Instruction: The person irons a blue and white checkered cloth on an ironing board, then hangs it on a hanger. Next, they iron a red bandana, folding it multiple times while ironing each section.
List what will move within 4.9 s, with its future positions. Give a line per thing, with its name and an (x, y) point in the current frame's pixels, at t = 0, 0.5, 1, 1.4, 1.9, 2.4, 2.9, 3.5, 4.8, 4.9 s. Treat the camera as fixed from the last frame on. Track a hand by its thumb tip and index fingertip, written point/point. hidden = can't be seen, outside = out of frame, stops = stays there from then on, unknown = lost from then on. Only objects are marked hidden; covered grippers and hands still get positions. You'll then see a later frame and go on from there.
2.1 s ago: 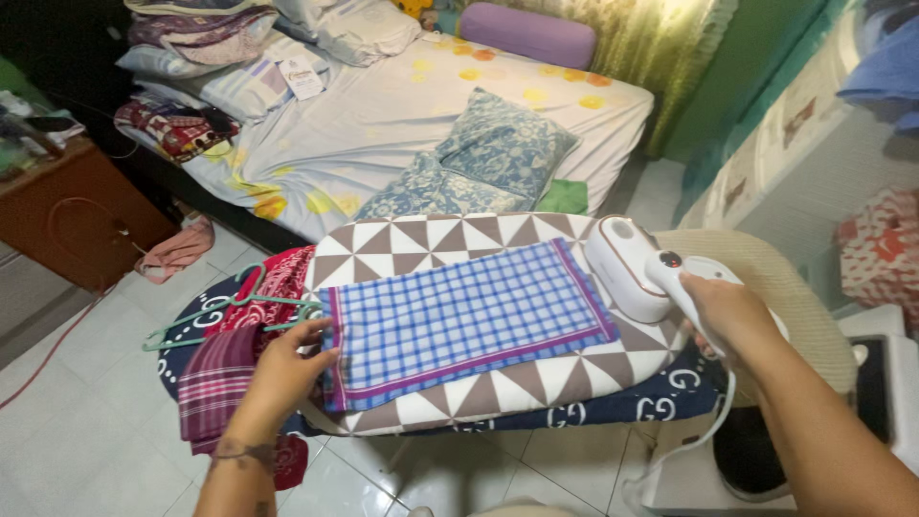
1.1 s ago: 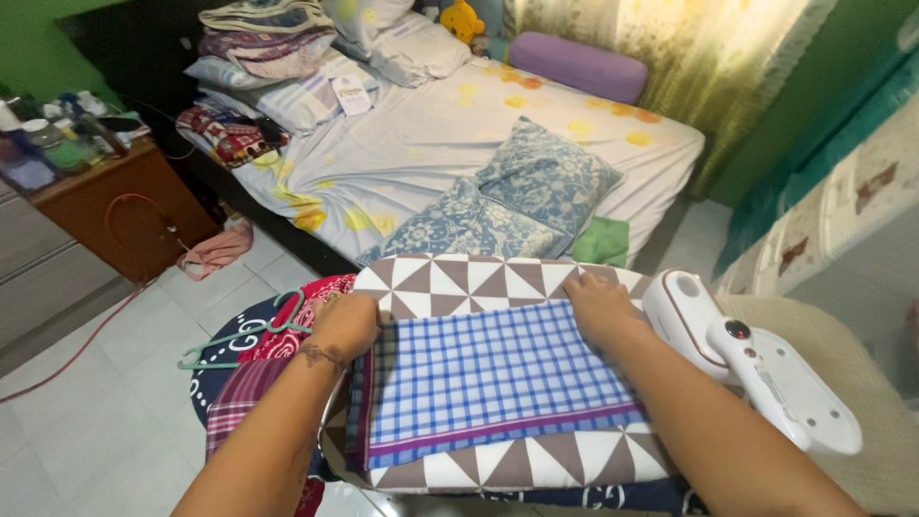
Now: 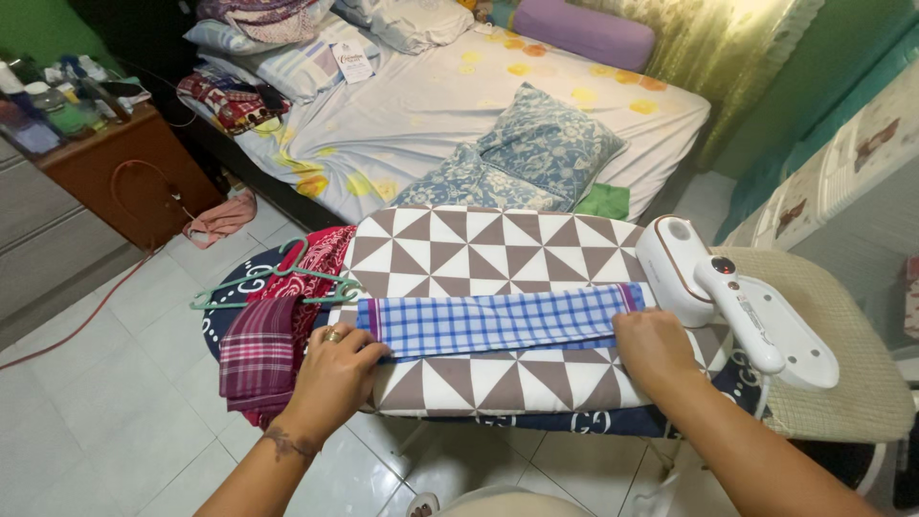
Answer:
blue and white checkered cloth: (503, 322) (496, 318) (499, 320) (479, 321) (475, 317) (512, 307) (513, 306) (546, 303) (502, 314) (495, 314)
white handheld iron: (698, 276) (698, 276) (687, 276) (676, 274) (721, 258) (761, 261) (753, 259) (665, 283) (559, 287) (560, 295)
left hand: (374, 364)/(386, 354) (395, 308)/(393, 287) (405, 297)/(406, 291) (583, 326)/(590, 311) (607, 280)/(594, 277) (638, 312)/(631, 295) (639, 318)/(637, 317) (439, 315)/(416, 296) (388, 308)/(366, 300) (386, 306)/(365, 299)
right hand: (628, 333)/(626, 336) (584, 280)/(578, 279) (711, 296)/(763, 314) (691, 318)/(711, 331) (745, 314)/(765, 323) (785, 319)/(803, 322) (776, 318)/(797, 316) (692, 328)/(711, 331) (611, 325)/(613, 319) (618, 339)/(617, 328)

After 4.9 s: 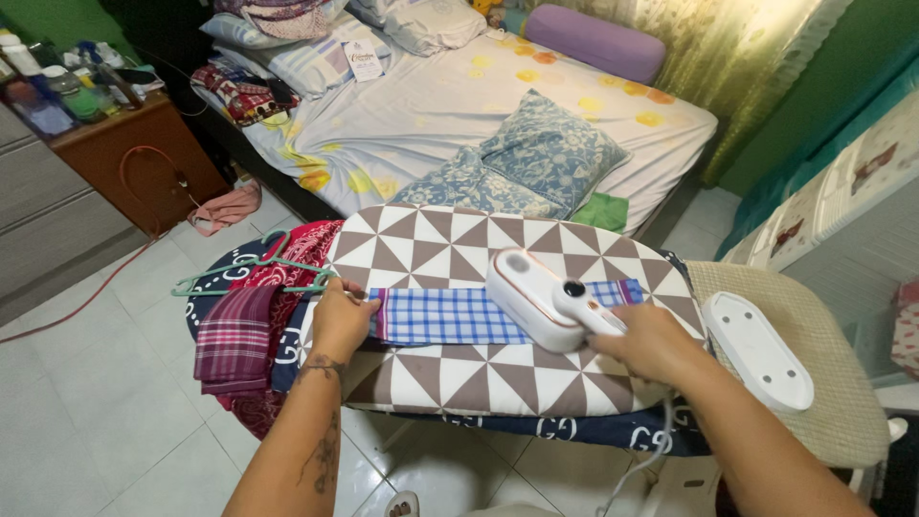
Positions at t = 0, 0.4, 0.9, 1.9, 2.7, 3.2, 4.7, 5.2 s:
blue and white checkered cloth: (481, 316) (457, 317) (521, 307) (506, 310) (511, 316) (466, 311) (53, 351) (48, 352)
white handheld iron: (549, 302) (500, 289) (445, 294) (398, 308) (650, 291) (669, 279) (618, 289) (618, 289)
green plastic hanger: (256, 273) (256, 273) (256, 273) (256, 273) (256, 273) (256, 273) (308, 264) (256, 192)
maroon plaid cloth: (235, 340) (235, 340) (235, 340) (235, 340) (235, 340) (235, 340) (235, 340) (294, 330)
left hand: (377, 302)/(358, 294) (377, 300)/(357, 294) (378, 328)/(360, 301) (278, 289)/(263, 273) (425, 297)/(407, 269) (542, 298)/(524, 279) (97, 291)/(115, 261) (114, 270)/(143, 214)
right hand: (601, 348)/(602, 337) (550, 332)/(552, 320) (500, 334)/(506, 322) (450, 348)/(470, 340) (677, 338)/(694, 347) (695, 325)/(718, 325) (341, 274)/(354, 258) (333, 204)/(340, 200)

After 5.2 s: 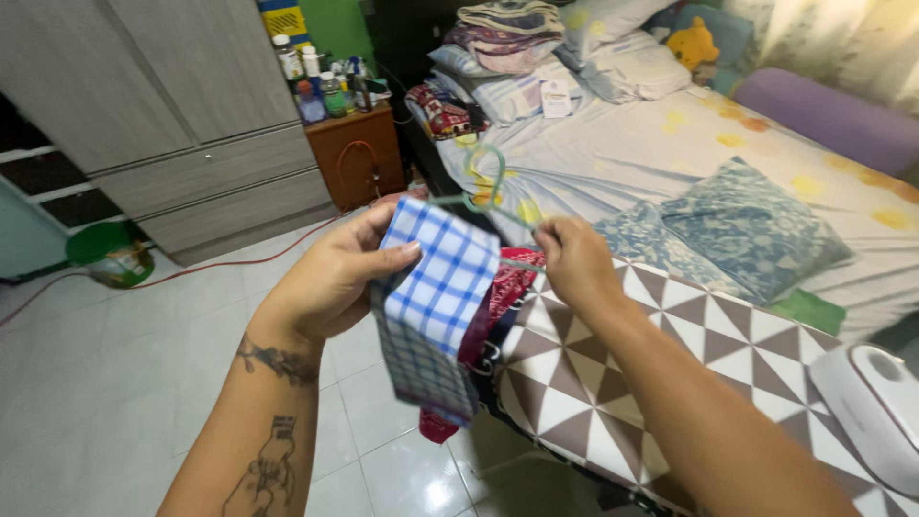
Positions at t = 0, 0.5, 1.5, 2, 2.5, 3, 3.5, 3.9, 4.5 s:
blue and white checkered cloth: (434, 294) (518, 306) (668, 308) (718, 308) (723, 329) (725, 340) (736, 326) (743, 335) (731, 318)
green plastic hanger: (481, 208) (527, 177) (636, 177) (682, 174) (741, 180) (754, 206) (782, 193) (788, 197) (790, 182)
maroon plaid cloth: (477, 333) (509, 326) (627, 298) (680, 291) (716, 300) (714, 312) (735, 301) (730, 306) (758, 308)
left hand: (416, 245)/(436, 208) (498, 228)/(521, 193) (600, 240)/(601, 228) (629, 240)/(634, 228) (655, 243)/(660, 232) (663, 264)/(668, 257) (668, 257)/(669, 255) (658, 257)/(685, 255) (699, 253)/(700, 231)
right hand: (539, 234)/(544, 232) (602, 208)/(604, 201) (711, 209)/(712, 200) (748, 234)/(762, 207) (695, 287)/(727, 251) (724, 277)/(735, 268) (775, 292)/(743, 250) (784, 272)/(830, 219) (837, 243)/(837, 228)

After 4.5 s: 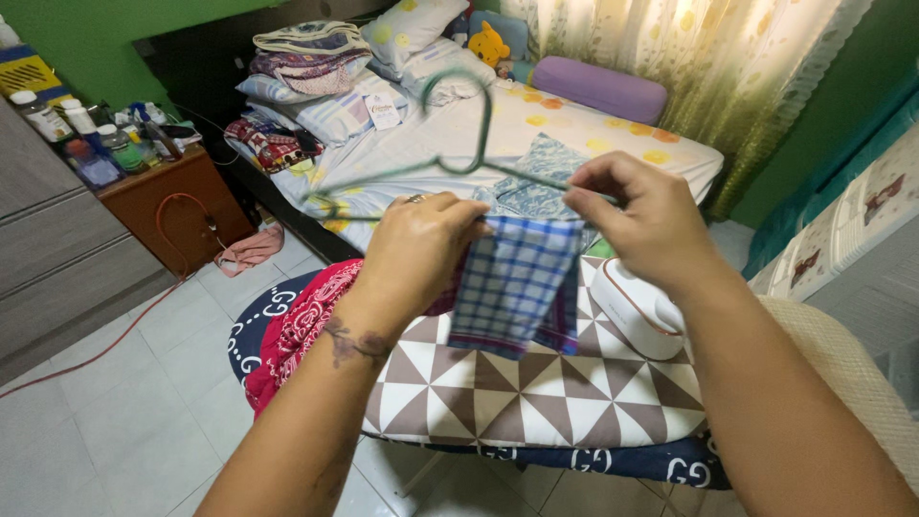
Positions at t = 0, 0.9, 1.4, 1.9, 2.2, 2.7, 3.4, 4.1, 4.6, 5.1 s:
blue and white checkered cloth: (517, 281) (521, 282) (486, 279) (457, 253) (383, 280) (318, 364) (326, 360) (338, 353) stops
green plastic hanger: (457, 169) (450, 198) (416, 181) (452, 112) (363, 149) (302, 263) (304, 291) stops
maroon plaid cloth: (448, 287) (436, 297) (410, 287) (381, 220) (303, 255) (254, 355) (262, 348) stops
red paisley bandana: (299, 327) (299, 327) (299, 327) (299, 327) (263, 378) outside (275, 332) (584, 252) (630, 296) (569, 248)
left hand: (486, 231)/(483, 212) (476, 242)/(477, 221) (448, 232)/(448, 207) (335, 307)/(276, 284) (272, 335)/(266, 351) outside (379, 262)/(374, 244) (547, 150)/(549, 136) (606, 171)/(599, 167) (460, 82)/(470, 72)
right hand: (577, 196)/(576, 183) (614, 236)/(567, 169) (515, 214)/(505, 210) (540, 157)/(530, 172) (454, 191)/(446, 201) (351, 270)/(343, 281) (409, 258)/(403, 245) (662, 189)/(654, 184) (704, 181)/(691, 182) (641, 252)/(637, 256)

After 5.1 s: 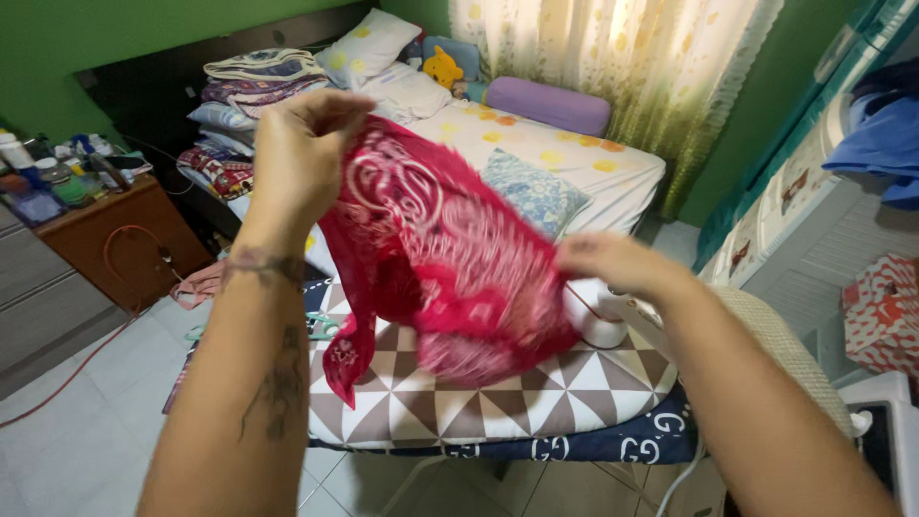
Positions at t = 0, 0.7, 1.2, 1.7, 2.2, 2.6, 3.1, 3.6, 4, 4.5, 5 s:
white handheld iron: (603, 313) (603, 313) (603, 313) (603, 313) (620, 320) (735, 347) (736, 364) (728, 359) stops
red paisley bandana: (445, 258) (465, 244) (459, 306) (442, 410) (443, 411) (442, 411) (442, 406) (446, 399) (492, 401) (503, 425) (497, 422)
left hand: (363, 117)/(372, 107) (259, 167)/(259, 126) (227, 216)/(235, 165) (309, 326)/(327, 305) (340, 324)/(317, 301) (336, 321)/(331, 293) (346, 316)/(346, 292) (365, 305)/(368, 290) (334, 289)/(346, 275) (350, 324)/(349, 317) (365, 294)/(354, 303)
right hand: (554, 260)/(553, 265) (648, 277)/(664, 258) (694, 178)/(693, 168) (616, 310)/(647, 289) (652, 351)/(679, 355) (782, 379)/(810, 389) (784, 400)/(814, 400) (581, 375)/(592, 380) (664, 374)/(677, 378) (681, 437)/(693, 450) (653, 424)/(681, 426)

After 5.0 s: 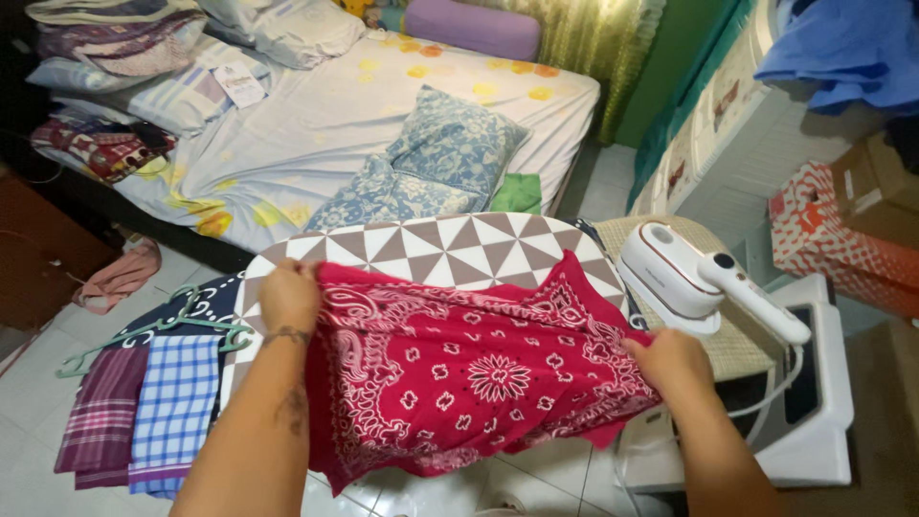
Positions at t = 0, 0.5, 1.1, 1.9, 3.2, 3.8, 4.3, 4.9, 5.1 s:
white handheld iron: (695, 274) (695, 274) (695, 274) (695, 274) (695, 274) (702, 264) (633, 269) (599, 244) (635, 255)
red paisley bandana: (481, 373) (478, 358) (479, 355) (476, 372) (477, 355) (474, 347) stops
left hand: (316, 262)/(305, 274) (338, 294)/(328, 297) (319, 286)/(281, 261) (317, 401)/(282, 380) (309, 271)/(289, 263) (460, 339)/(442, 316) (505, 410)/(493, 396) (479, 349)/(471, 350) (369, 289)/(353, 277)
right hand: (627, 344)/(651, 341) (576, 248)/(582, 251) (567, 230)/(594, 205) (627, 353)/(638, 329) (651, 224)/(667, 204) (730, 286)/(754, 309) (664, 290)/(689, 291) (617, 259)/(638, 266) (656, 276)/(682, 272)

